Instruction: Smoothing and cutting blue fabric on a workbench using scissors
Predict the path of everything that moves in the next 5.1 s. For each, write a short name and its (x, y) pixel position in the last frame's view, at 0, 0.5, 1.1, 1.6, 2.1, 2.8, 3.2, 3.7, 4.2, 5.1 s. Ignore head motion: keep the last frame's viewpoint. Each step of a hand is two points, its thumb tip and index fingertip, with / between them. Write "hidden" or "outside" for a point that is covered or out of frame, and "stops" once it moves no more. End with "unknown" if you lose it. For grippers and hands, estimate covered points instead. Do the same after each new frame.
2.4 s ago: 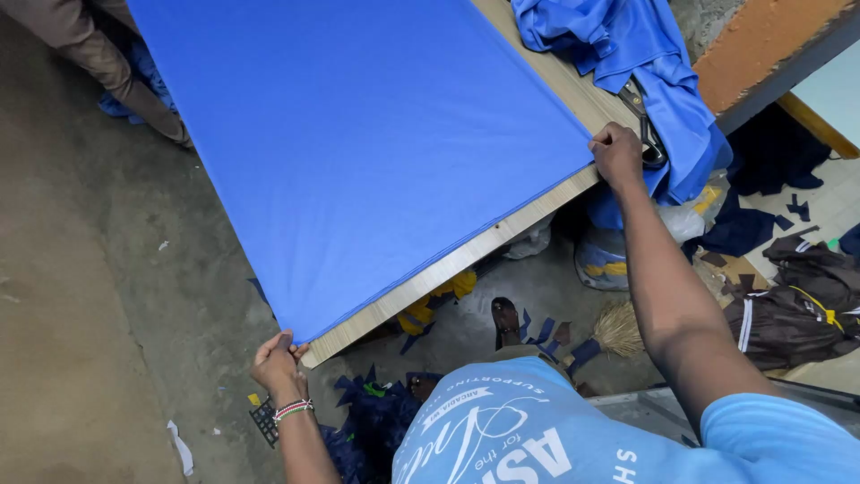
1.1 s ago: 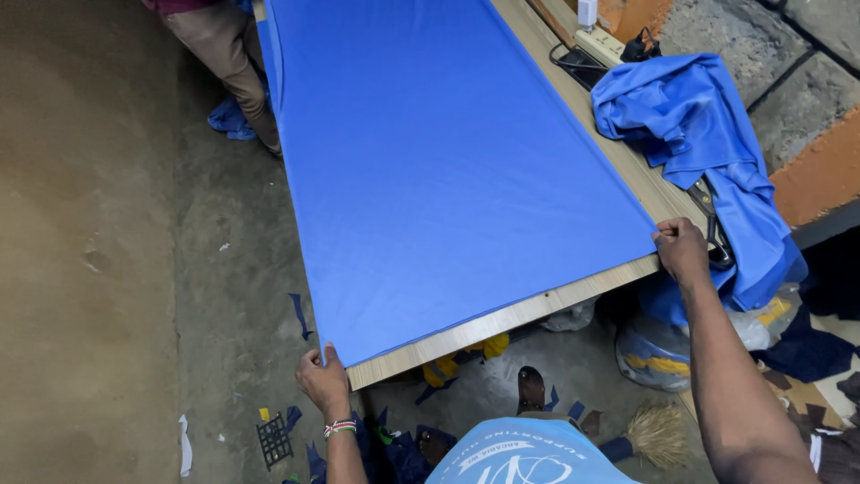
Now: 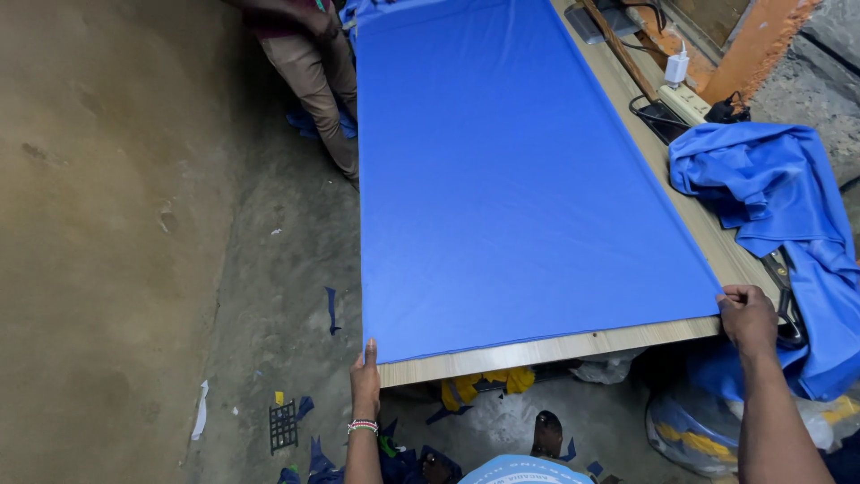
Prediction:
smooth blue fabric sheet: (490, 155) (490, 147) (485, 149) (479, 148) (482, 150) (484, 151) (483, 149) (482, 151) (482, 151) (492, 173)

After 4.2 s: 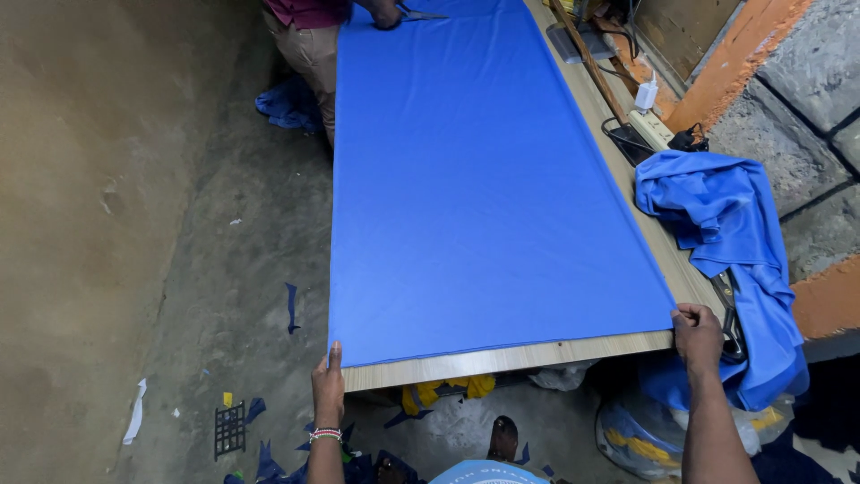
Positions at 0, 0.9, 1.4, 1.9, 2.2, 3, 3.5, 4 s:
smooth blue fabric sheet: (465, 156) (473, 180) (468, 167) (472, 165) (481, 182) (486, 177) stops
left hand: (337, 343)/(335, 345) (337, 344)/(333, 350) (339, 345)/(344, 359) (339, 346)/(345, 364) (339, 347)/(336, 347) (342, 345)/(336, 347) (341, 343)/(341, 348) (338, 345)/(347, 351)
right hand: (676, 312)/(680, 308) (677, 316)/(682, 311) (675, 314)/(681, 309) (679, 317)/(681, 311) (687, 321)/(686, 311) (692, 323)/(688, 312) stops

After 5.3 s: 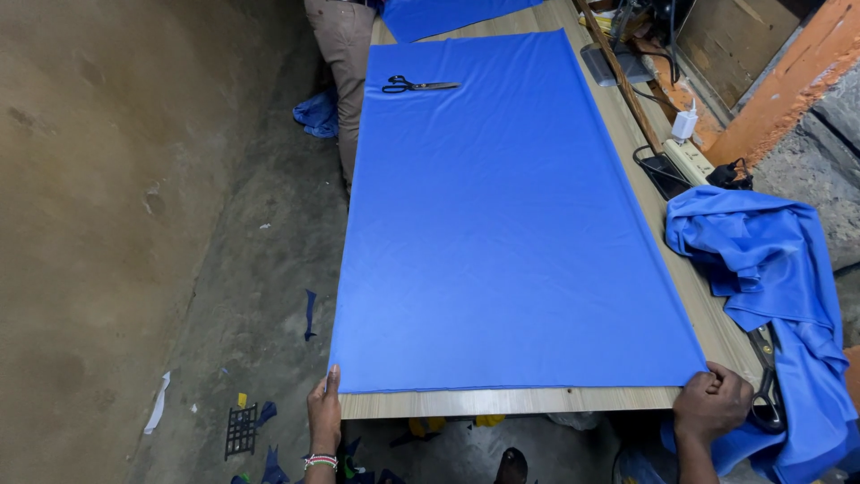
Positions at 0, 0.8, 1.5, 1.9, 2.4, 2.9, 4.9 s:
smooth blue fabric sheet: (490, 195) (490, 196) (490, 197) (491, 198) (493, 199) (493, 199) (443, 210)

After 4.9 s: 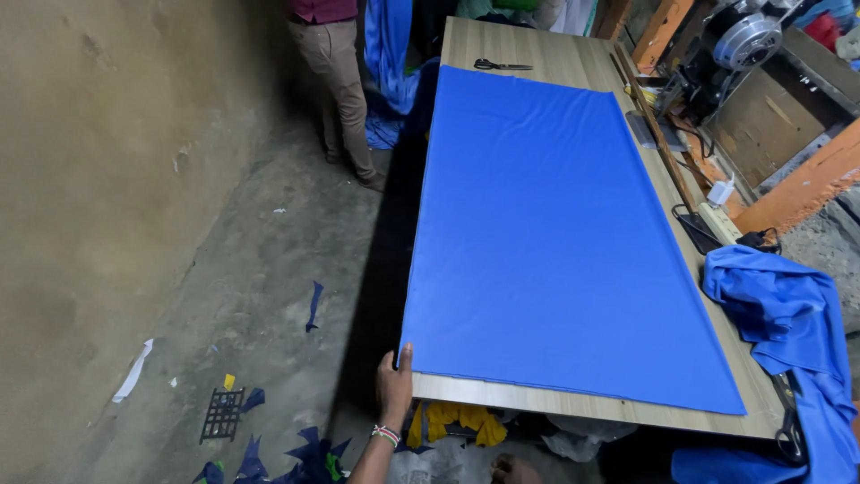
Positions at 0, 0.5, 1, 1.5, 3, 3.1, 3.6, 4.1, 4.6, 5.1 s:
long blue fabric length: (390, 74) (390, 74) (390, 74) (390, 74) (375, 275) (376, 279) (322, 260) (285, 281) (365, 240) (381, 248)
left hand: (408, 348)/(391, 351) (412, 349)/(396, 348) (408, 359)/(395, 355) (314, 302)/(335, 289) (345, 472)/(348, 464) outside/(352, 473) (185, 430)/(194, 392) (46, 410)/(42, 392) (307, 358)/(304, 343) (387, 461)/(379, 436)

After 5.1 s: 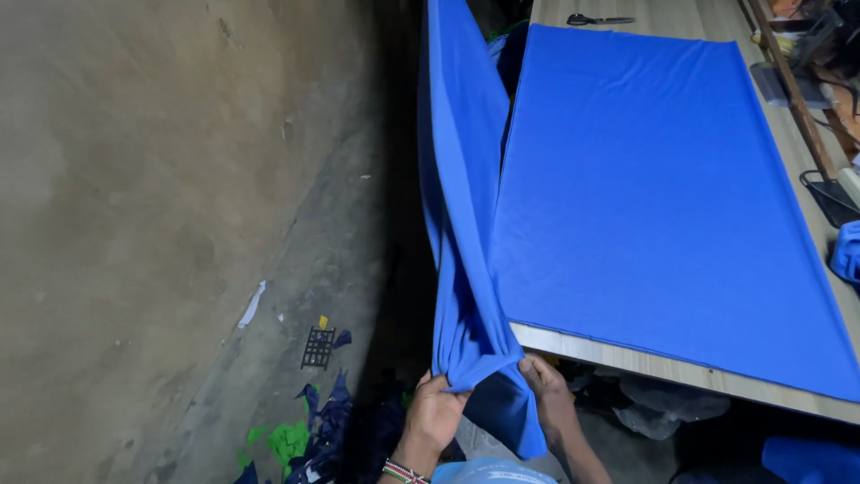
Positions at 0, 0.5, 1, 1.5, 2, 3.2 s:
long blue fabric length: (464, 188) (489, 219) (464, 212) (450, 228) (440, 197) (447, 235)
left hand: (460, 374)/(454, 353) (433, 348)/(425, 330) (479, 339)/(472, 343) (360, 384)/(367, 374) (444, 358)/(440, 374) (452, 377)/(449, 396)
right hand: (521, 359)/(513, 376) (627, 299)/(627, 285) (531, 381)/(522, 375) (585, 351)/(592, 369) (448, 403)/(478, 418) (461, 408)/(468, 411)

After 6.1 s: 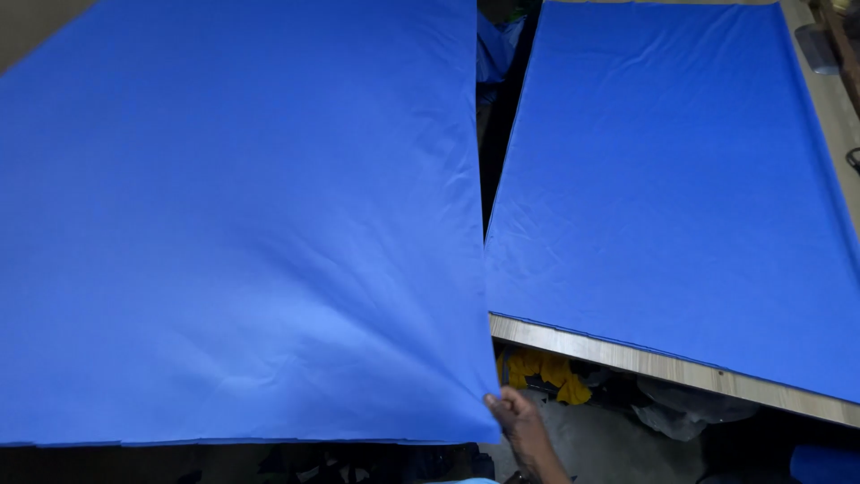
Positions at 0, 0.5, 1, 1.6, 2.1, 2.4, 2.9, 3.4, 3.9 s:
long blue fabric length: (255, 215) (463, 175) (573, 141) (685, 162) (690, 167) (683, 190) (678, 210) (675, 213) (690, 192)
right hand: (488, 396)/(493, 409) (696, 358)/(703, 367) (798, 329)/(804, 350) (858, 348)/outside outside outside outside outside outside

